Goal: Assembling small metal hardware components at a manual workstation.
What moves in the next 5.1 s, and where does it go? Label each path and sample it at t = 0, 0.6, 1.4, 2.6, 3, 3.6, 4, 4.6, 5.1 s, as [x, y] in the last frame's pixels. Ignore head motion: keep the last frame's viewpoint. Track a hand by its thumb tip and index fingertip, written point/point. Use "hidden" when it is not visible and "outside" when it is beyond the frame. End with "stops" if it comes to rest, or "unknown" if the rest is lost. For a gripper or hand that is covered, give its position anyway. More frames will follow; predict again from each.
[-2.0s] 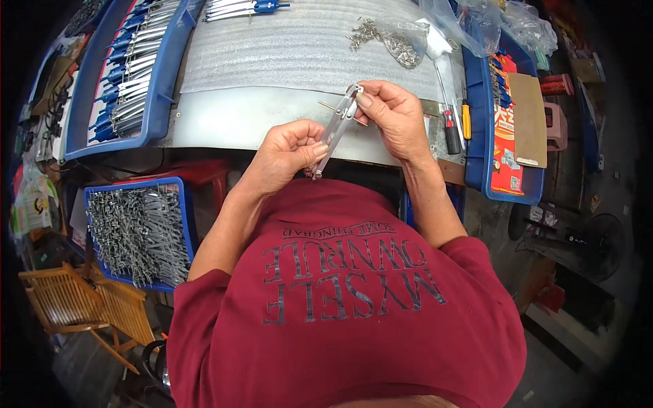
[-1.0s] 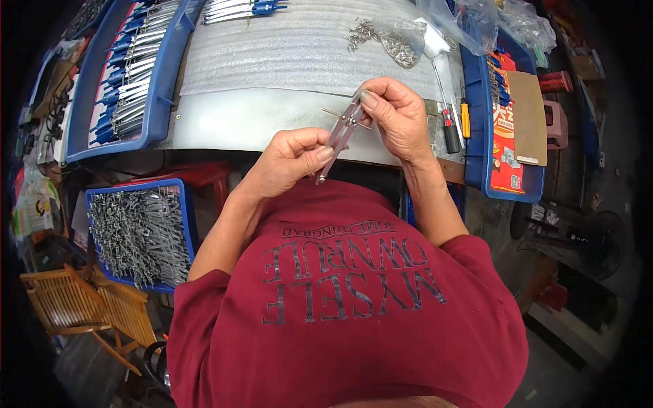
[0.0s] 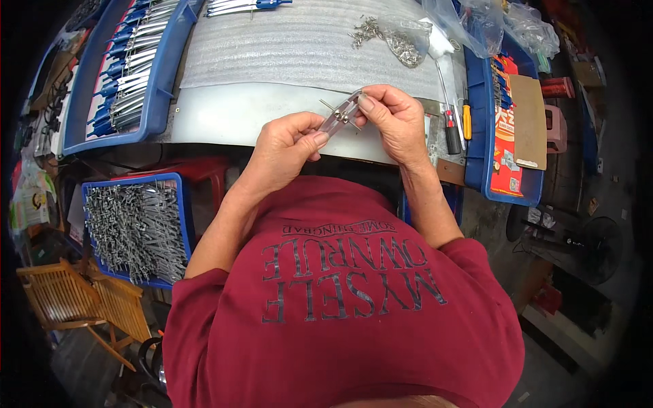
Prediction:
left hand: [325, 138]/[330, 130] [327, 143]/[326, 137] [325, 136]/[329, 133] [327, 142]/[329, 136] [327, 141]/[332, 138] [326, 142]/[330, 140] [327, 141]/[330, 139] [328, 144]/[330, 142] [334, 132]/[328, 115]
right hand: [362, 100]/[355, 94] [361, 101]/[358, 103] [366, 90]/[354, 96] [363, 98]/[365, 103] [369, 92]/[361, 98] [373, 89]/[363, 98] [373, 90]/[363, 98] [359, 101]/[360, 110] [358, 97]/[360, 109]

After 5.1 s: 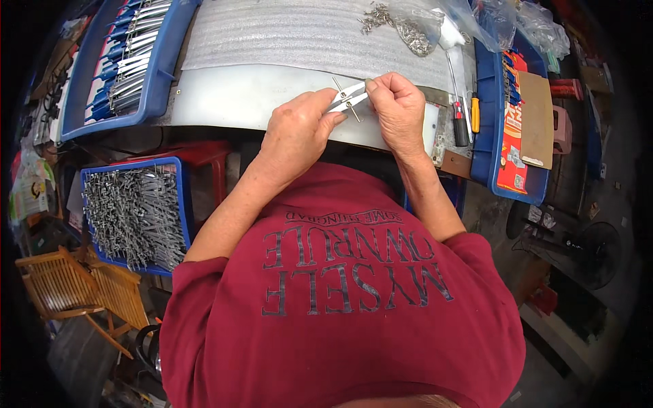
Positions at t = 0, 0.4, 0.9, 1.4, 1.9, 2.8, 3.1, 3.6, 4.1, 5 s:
silver metal compass body: [341, 102] [340, 98] [340, 96] [347, 95] [351, 88] [342, 85] [342, 86] [341, 87] [343, 86] [341, 79]
left hand: [341, 117]/[335, 99] [335, 111]/[332, 95] [332, 110]/[329, 94] [332, 107]/[338, 89] [343, 102]/[345, 82] [326, 96]/[332, 77] [325, 99]/[331, 78] [324, 99]/[331, 77] [326, 98]/[332, 77] [324, 91]/[329, 74]
right hand: [367, 83]/[368, 95] [368, 81]/[365, 92] [382, 78]/[370, 92] [371, 84]/[375, 97] [373, 79]/[375, 93] outside [461, 10]/[455, 3] [448, 20]/[446, 19] [457, 31]/[455, 30] [483, 14]/[477, 14]

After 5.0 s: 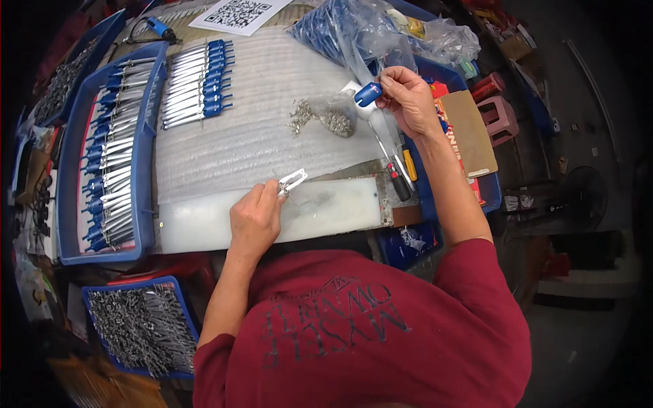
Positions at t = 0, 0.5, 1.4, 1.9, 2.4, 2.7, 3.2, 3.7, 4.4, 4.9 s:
silver metal compass body: [287, 185] [292, 191] [293, 202] [295, 207] [292, 208] [292, 210] [291, 211] [295, 217] [299, 228] [301, 230]
blue plastic compass cap: [368, 94] [337, 158] [330, 179] [319, 190] [314, 195] [315, 196] [312, 199] [316, 207] [321, 219] [322, 222]
left hand: [277, 199]/[276, 184] [288, 204]/[282, 189] [288, 216]/[283, 203] [291, 219]/[284, 207] [291, 219]/[284, 207] [291, 221]/[284, 209] [291, 223]/[284, 211] [293, 229]/[287, 215] [295, 240]/[291, 225] [296, 243]/[292, 227]
right hand: [383, 78]/[380, 79] [354, 141]/[350, 136] [346, 160]/[345, 169] [336, 170]/[337, 180] [328, 179]/[329, 188] [327, 182]/[326, 185] [321, 202]/[315, 186] [320, 219]/[314, 197] [327, 229]/[318, 210] [327, 230]/[318, 213]

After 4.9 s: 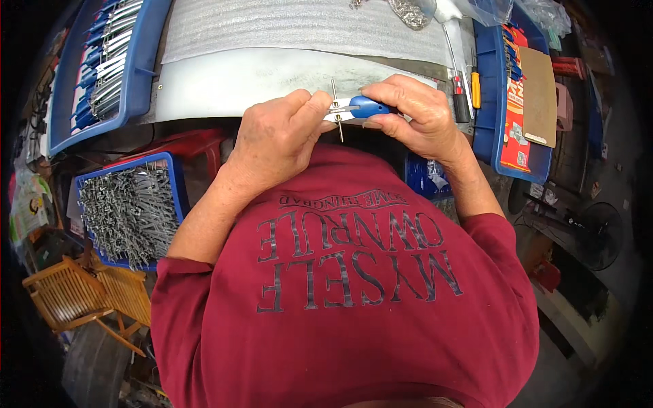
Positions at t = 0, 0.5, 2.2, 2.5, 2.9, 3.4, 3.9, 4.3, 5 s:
silver metal compass body: [337, 110] [336, 111] [337, 106] [336, 104] [336, 102] [336, 95] [331, 85] [321, 68] [321, 67]
blue plastic compass cap: [367, 107] [366, 108] [363, 102] [362, 99] [364, 98] [363, 91] [359, 78] [345, 62] [344, 61]
left hand: [325, 127]/[327, 103] [326, 126]/[328, 101] [326, 119]/[328, 96] [328, 119]/[328, 94] [327, 119]/[329, 93] [328, 109]/[326, 87] [325, 98]/[323, 77] [312, 80]/[311, 63] [319, 78]/[310, 66]
right hand: [371, 120]/[366, 94] [370, 121]/[364, 95] [369, 117]/[365, 85] [367, 114]/[367, 83] [370, 114]/[367, 82] [367, 109]/[365, 73] [379, 93]/[378, 51] [402, 35]/[399, 29] [365, 9]/[368, 7]

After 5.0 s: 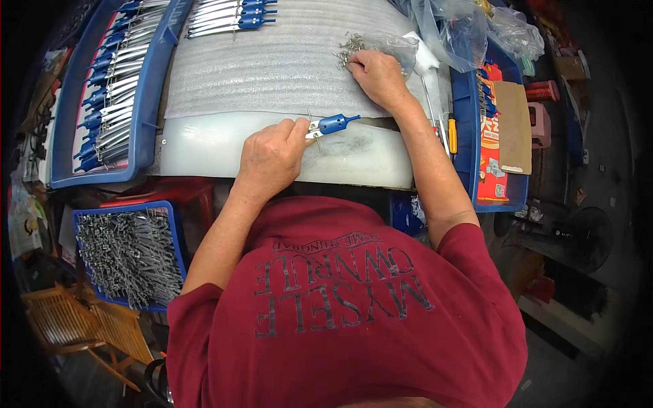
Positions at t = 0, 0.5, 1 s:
right hand: [351, 65]/[353, 62] [357, 64]/[358, 63] [347, 119]/[350, 119]

